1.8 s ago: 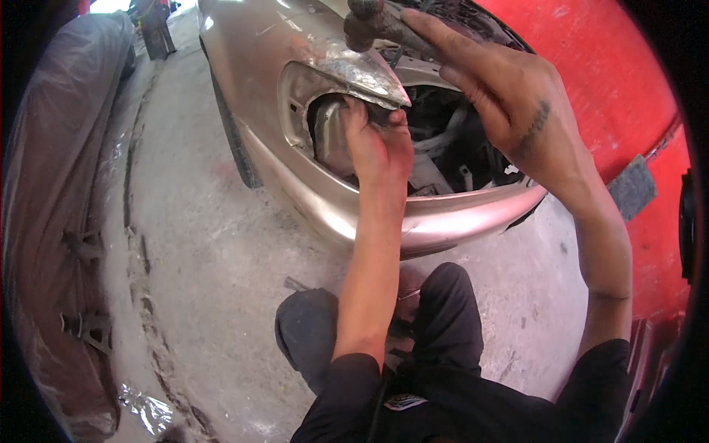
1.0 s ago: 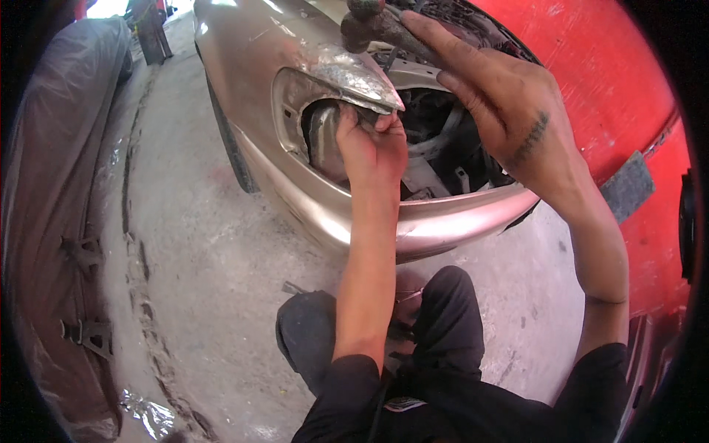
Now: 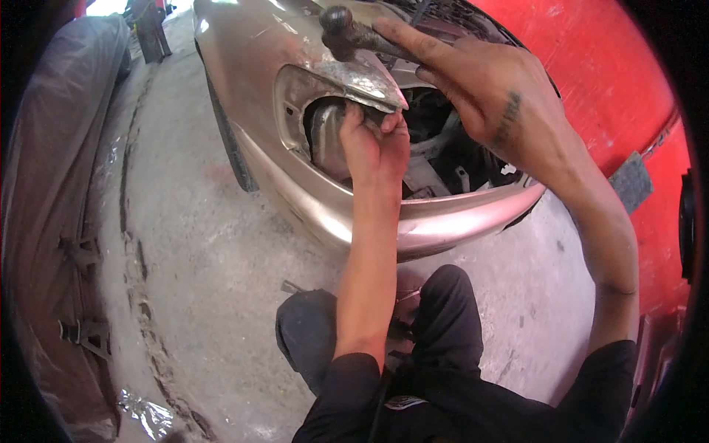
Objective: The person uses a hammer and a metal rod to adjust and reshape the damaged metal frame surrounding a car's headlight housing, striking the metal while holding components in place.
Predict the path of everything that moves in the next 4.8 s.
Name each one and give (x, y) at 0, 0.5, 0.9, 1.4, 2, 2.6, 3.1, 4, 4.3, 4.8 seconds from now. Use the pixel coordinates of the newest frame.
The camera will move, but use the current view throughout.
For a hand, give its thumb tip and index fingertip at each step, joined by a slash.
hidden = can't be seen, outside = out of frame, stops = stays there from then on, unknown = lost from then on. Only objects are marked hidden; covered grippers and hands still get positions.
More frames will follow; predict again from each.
ball-peen hammer: (390, 48) (406, 72) (412, 63) (422, 35) (426, 49) (392, 57) (398, 56) (393, 28) (385, 24) (440, 53)
right hand: (444, 82)/(391, 33) (464, 99)/(407, 55) (470, 104)/(421, 54) (463, 73)/(425, 26) (463, 73)/(429, 25) (430, 79)/(390, 32) (442, 72)/(399, 31) (434, 62)/(394, 12) (430, 55)/(378, 4) (455, 75)/(442, 40)

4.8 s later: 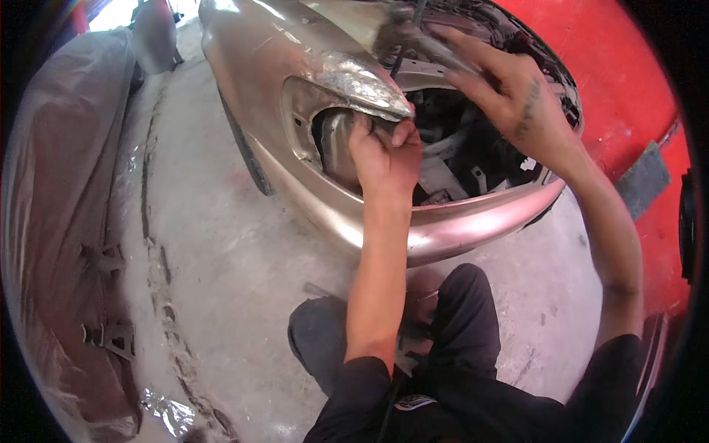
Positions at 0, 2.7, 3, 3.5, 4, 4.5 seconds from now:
ball-peen hammer: (441, 53) hidden hidden hidden (469, 165) (500, 182)
T-handle socket wrench (long metal rod): hidden (391, 314) (391, 314) (386, 326) (399, 319) (422, 309)
small dark metal dolly block: (382, 126) hidden (366, 350) stops
left hand: (365, 104)/(380, 91) (391, 328)/(393, 316) (391, 334)/(393, 324) (365, 308)/(359, 300) (390, 304)/(392, 301) (362, 239)/(366, 228)

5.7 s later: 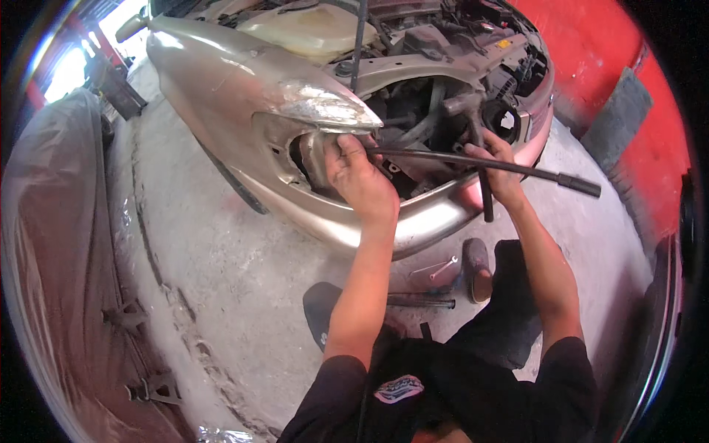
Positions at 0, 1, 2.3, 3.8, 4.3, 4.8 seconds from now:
ball-peen hammer: (477, 138) (474, 97) (367, 57) (354, 80) (366, 52) (381, 73)
T-handle socket wrench (long metal rod): (476, 163) (423, 225) (416, 229) (418, 230) (417, 236) (421, 238)
left hand: (342, 132)/(354, 128) (332, 115)/(346, 107) (335, 110)/(347, 107) (341, 109)/(343, 110) (334, 110)/(349, 117) (340, 111)/(353, 108)
right hand: (471, 147)/(465, 142) (489, 122)/(466, 67) (427, 89)/(346, 54) (418, 90)/(328, 62) (432, 74)/(350, 33) (440, 97)/(366, 60)

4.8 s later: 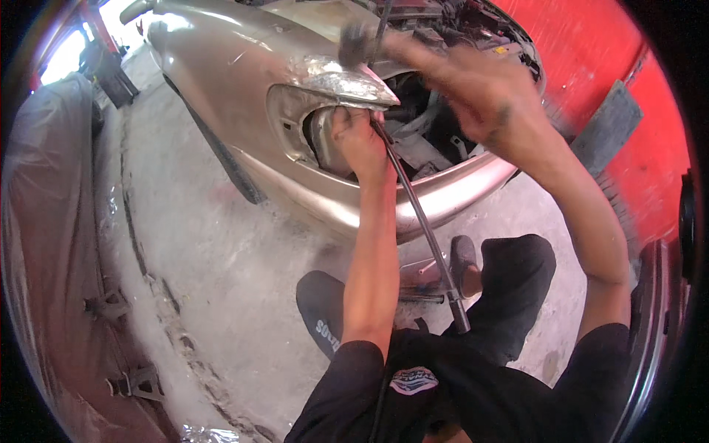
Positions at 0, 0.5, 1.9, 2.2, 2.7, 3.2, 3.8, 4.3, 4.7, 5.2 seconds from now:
ball-peen hammer: (401, 58) (418, 70) (411, 44) (403, 57) (402, 63) (388, 68) (402, 67) (402, 48) (385, 72) (377, 44)
T-handle socket wrench (long metal rod): (422, 219) (397, 230) (396, 223) (400, 221) (397, 222) (399, 221) (399, 219) (396, 220) stops
left hand: (351, 96)/(362, 94) (345, 98)/(356, 89) (354, 97)/(359, 92) (354, 96)/(358, 93) (352, 95)/(355, 93) (351, 95)/(355, 89) (353, 95)/(356, 92) (350, 95)/(355, 90) (346, 95)/(353, 90) (340, 92)/(348, 88)
right hand: (449, 85)/(393, 43) (454, 94)/(414, 48) (448, 86)/(407, 35) (446, 90)/(406, 34) (448, 86)/(399, 44) (445, 89)/(383, 50) (445, 86)/(402, 45) (442, 87)/(398, 41) (441, 87)/(388, 46) (432, 77)/(375, 30)

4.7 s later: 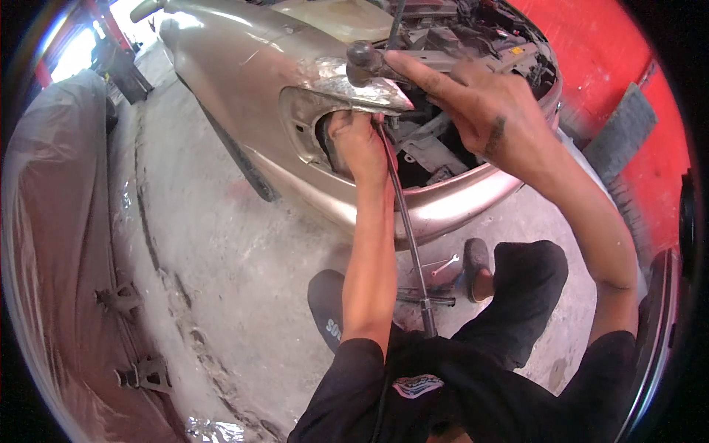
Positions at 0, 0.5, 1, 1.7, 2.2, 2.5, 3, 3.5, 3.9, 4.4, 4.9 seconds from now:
ball-peen hammer: (399, 75) (391, 46) (384, 63) (349, 56) (328, 54) (361, 52) (313, 55) (313, 64) (322, 43) (329, 64) (339, 57)
T-handle socket wrench (long metal rod): (407, 224) (405, 223) (409, 221) (413, 216) (422, 212) (422, 212) (437, 210) (434, 211) (431, 216) stops
left hand: (360, 97)/(367, 91) (353, 93)/(361, 89) (360, 92)/(368, 87) (350, 93)/(353, 77) (353, 93)/(351, 76) (357, 90)/(352, 73) (362, 93)/(359, 83) (362, 90)/(353, 78) stops
right hand: (457, 91)/(402, 48) (448, 81)/(388, 31) (445, 79)/(373, 44) (440, 68)/(338, 41) (425, 67)/(317, 43) (446, 68)/(350, 36) (391, 75)/(300, 53) (384, 67)/(296, 61) (400, 58)/(301, 37) (404, 66)/(307, 56) (409, 58)/(314, 45)

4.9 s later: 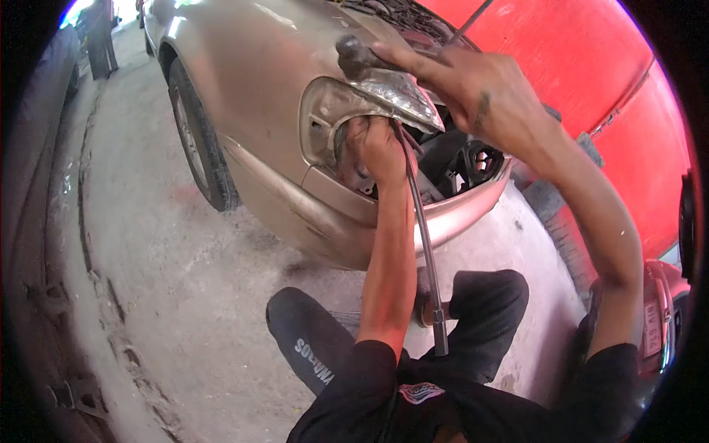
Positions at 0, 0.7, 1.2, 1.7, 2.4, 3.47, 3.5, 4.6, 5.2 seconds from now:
ball-peen hammer: (397, 66) (420, 32) (397, 45) (448, 80) (484, 88) (487, 259) (494, 262) (398, 335) (372, 311)
T-handle socket wrench (long metal rod): (424, 233) (416, 240) (419, 236) (413, 243) (399, 246) (480, 242) (488, 241) (394, 317) (392, 287)
left hand: (379, 102)/(378, 92) (370, 106)/(372, 91) (372, 103)/(369, 92) (380, 108)/(382, 95) (397, 111)/(400, 105) (482, 191)/(489, 175) (471, 169)/(480, 152) (352, 96)/(369, 50) (350, 115)/(352, 59)
right hand: (451, 87)/(384, 46) (462, 69)/(418, 21) (459, 78)/(400, 28) (479, 104)/(450, 55) (483, 119)/(478, 73) (467, 268)/(459, 247) (475, 269)/(467, 249) (394, 328)/(390, 324) (371, 306)/(374, 298)

